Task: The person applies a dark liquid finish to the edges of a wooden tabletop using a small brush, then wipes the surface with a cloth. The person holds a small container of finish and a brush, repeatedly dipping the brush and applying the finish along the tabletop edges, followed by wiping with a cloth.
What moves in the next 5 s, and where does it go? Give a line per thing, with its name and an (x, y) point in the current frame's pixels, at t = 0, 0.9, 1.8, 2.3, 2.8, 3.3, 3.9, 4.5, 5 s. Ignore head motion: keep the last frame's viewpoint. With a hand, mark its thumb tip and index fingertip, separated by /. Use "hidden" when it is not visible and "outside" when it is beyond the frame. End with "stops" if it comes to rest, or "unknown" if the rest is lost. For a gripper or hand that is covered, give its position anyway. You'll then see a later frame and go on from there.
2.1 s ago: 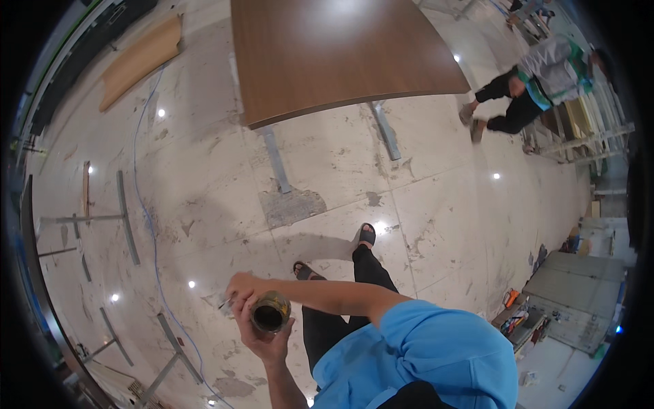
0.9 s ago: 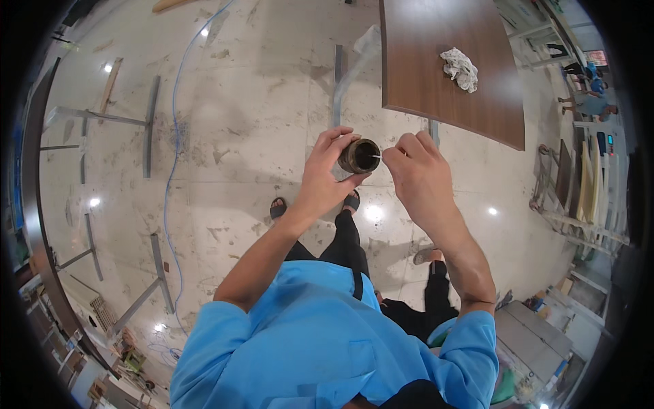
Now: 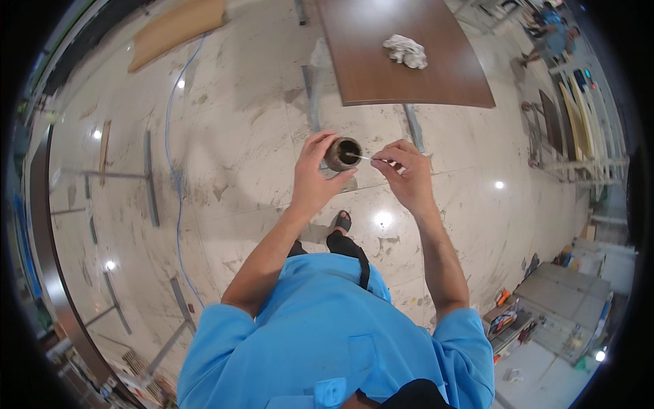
small glass jar of dark finish: (343, 154) (388, 155) (342, 192) (333, 197) (323, 199) (324, 196) (333, 192) (345, 188) (353, 185)
small thin white brush: (363, 157) (406, 158) (371, 115) (350, 117) (360, 113) (362, 110) (414, 111) (421, 109) (451, 110)
left hand: (352, 170)/(339, 138) (391, 169)/(386, 139) (350, 205)/(339, 177) (342, 210)/(330, 183) (332, 211)/(320, 185) (334, 208)/(322, 182) (342, 205)/(331, 178) (354, 203)/(343, 175) (362, 200)/(350, 172)
right hand: (379, 164)/(377, 159) (414, 165)/(415, 161) (372, 116)/(372, 113) (355, 118)/(356, 115) (356, 119)/(357, 117) (365, 118)/(366, 115) (413, 116)/(414, 114) (422, 116)/(423, 114) (450, 115)/(451, 114)

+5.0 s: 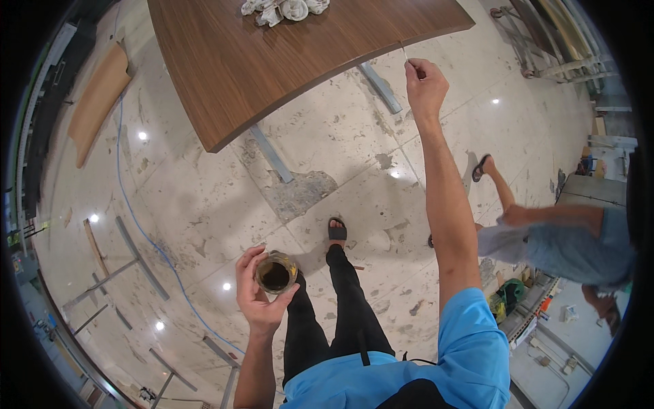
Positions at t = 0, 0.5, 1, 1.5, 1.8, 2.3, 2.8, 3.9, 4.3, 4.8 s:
small glass jar of dark finish: (276, 273) (263, 281) (248, 290) (247, 291) (245, 292) (239, 295) (243, 293) (259, 287) (267, 272) (287, 260)
small thin white brush: (407, 56) (249, 158) (240, 151) (244, 145) (243, 147) (246, 141) (242, 143) (304, 114) (388, 65) (417, 50)
left hand: (299, 287)/(265, 255) (283, 291)/(252, 266) (265, 300)/(233, 275) (264, 302)/(233, 277) (262, 302)/(232, 278) (258, 303)/(227, 280) (262, 301)/(229, 277) (280, 295)/(247, 266) (290, 285)/(257, 253) (310, 275)/(278, 240)
right hand: (408, 65)/(409, 62) (261, 163)/(256, 159) (251, 154)/(247, 150) (253, 148)/(252, 145) (253, 148)/(252, 146) (253, 151)/(252, 147) (249, 154)/(248, 151) (319, 113)/(318, 110) (382, 77)/(382, 75) (415, 61)/(415, 59)

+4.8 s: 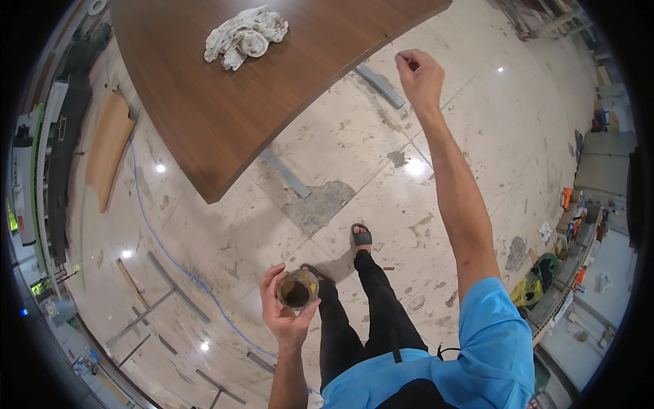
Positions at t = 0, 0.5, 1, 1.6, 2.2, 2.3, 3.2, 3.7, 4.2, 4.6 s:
small glass jar of dark finish: (297, 289) (303, 293) (295, 301) (259, 340) (237, 360) (238, 360) (223, 358) (218, 357) (238, 350) (267, 343)
small thin white brush: (394, 48) (245, 52) (413, 16) (192, 244) hidden hidden (259, 229) (367, 259) (440, 274) (366, 201)
stained white cloth: (245, 37) (236, 38) (405, 23) (188, 225) (244, 177) (253, 176) (262, 235) (340, 236) (426, 286) (374, 200)
left hand: (321, 301)/(287, 273) (329, 301)/(292, 275) (320, 309)/(284, 283) (279, 344)/(246, 327) (254, 365)/(226, 348) (255, 366)/(226, 350) (236, 359)/(212, 350) (230, 360)/(205, 348) (260, 357)/(224, 336) (298, 349)/(248, 326)
right hand: (395, 61)/(396, 58) (262, 51)/(260, 48) (409, 19)/(410, 16) (208, 243)/(199, 244) (255, 192)/(248, 193) (267, 197)/(263, 197) (266, 229)/(265, 230) (343, 231)/(349, 228) (438, 279)/(439, 279) (374, 210)/(376, 204)

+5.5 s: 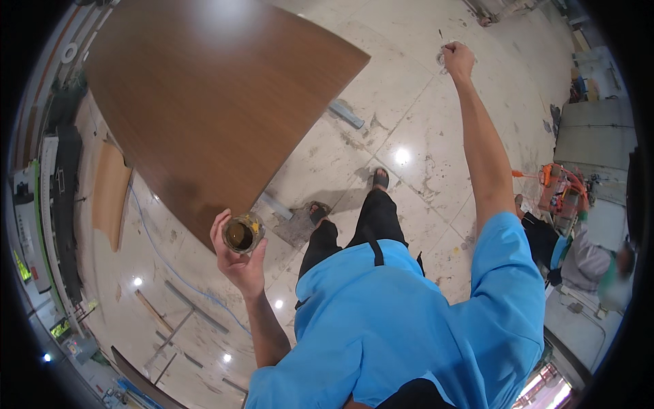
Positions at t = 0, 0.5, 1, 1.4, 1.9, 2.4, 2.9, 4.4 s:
small glass jar of dark finish: (243, 232) (339, 116) (349, 93) (361, 102) (373, 114) (371, 120) (369, 119) (362, 108)
small thin white brush: (442, 40) (352, 62) (370, 73) (362, 79) (362, 81) (355, 80) (355, 81) (383, 44)
stained white cloth: (447, 58) (353, 66) (368, 84) (365, 97) (365, 96) (364, 87) (361, 89) (371, 62)
left hand: (266, 240)/(227, 218) (365, 124)/(318, 104) (372, 99)/(329, 81) (380, 114)/(345, 88) (391, 128)/(359, 97) (390, 133)/(356, 104) (389, 131)/(353, 102) (384, 121)/(345, 93)
right hand: (440, 48)/(442, 47) (361, 70)/(360, 69) (373, 80)/(372, 80) (365, 85)/(364, 85) (363, 84)/(363, 83) (359, 84)/(358, 83) (358, 87)/(358, 86) (375, 48)/(375, 49)

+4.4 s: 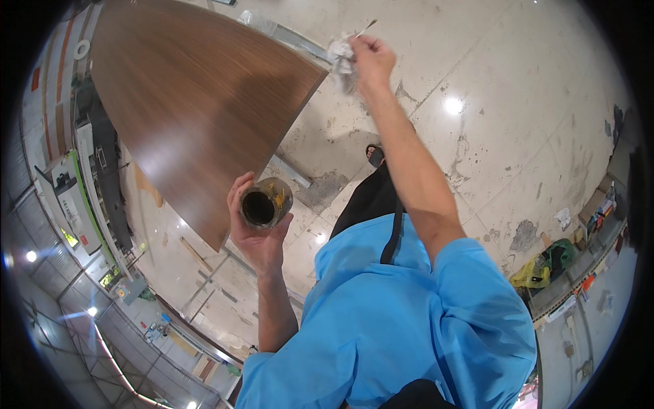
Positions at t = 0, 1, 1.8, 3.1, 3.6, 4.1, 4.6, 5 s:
small glass jar of dark finish: (266, 202) (266, 136) outside hidden outside outside outside outside
small thin white brush: (363, 31) (318, 64) outside hidden outside (129, 1) outside outside
stained white cloth: (343, 61) (309, 56) outside hidden outside outside outside outside
left hand: (293, 214)/(249, 183) (303, 140)/(244, 116) outside unknown
right hand: (349, 40)/(351, 40) (320, 65)/(322, 63) outside unknown

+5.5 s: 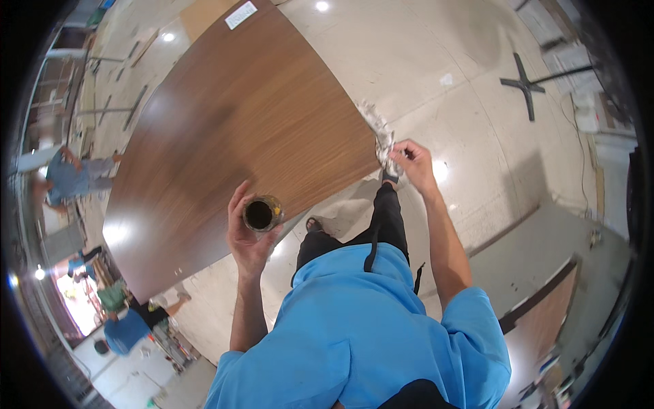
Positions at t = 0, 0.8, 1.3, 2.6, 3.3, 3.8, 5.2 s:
small glass jar of dark finish: (262, 214) (354, 101) (341, 3) outside outside (194, 8) (103, 137)
small thin white brush: (389, 148) (315, 15) outside hidden hidden (204, 55) (106, 113)
stained white cloth: (383, 141) (318, 29) (343, 1) outside outside (187, 66) (107, 116)
left hand: (285, 229)/(255, 195) (380, 105)/(334, 93) (364, 4)/outside outside outside (196, 2)/(188, 20) (103, 129)/(102, 144)
right hand: (392, 154)/(394, 152) (316, 18)/(317, 18) outside outside outside (205, 52)/(202, 54) (106, 112)/(106, 113)

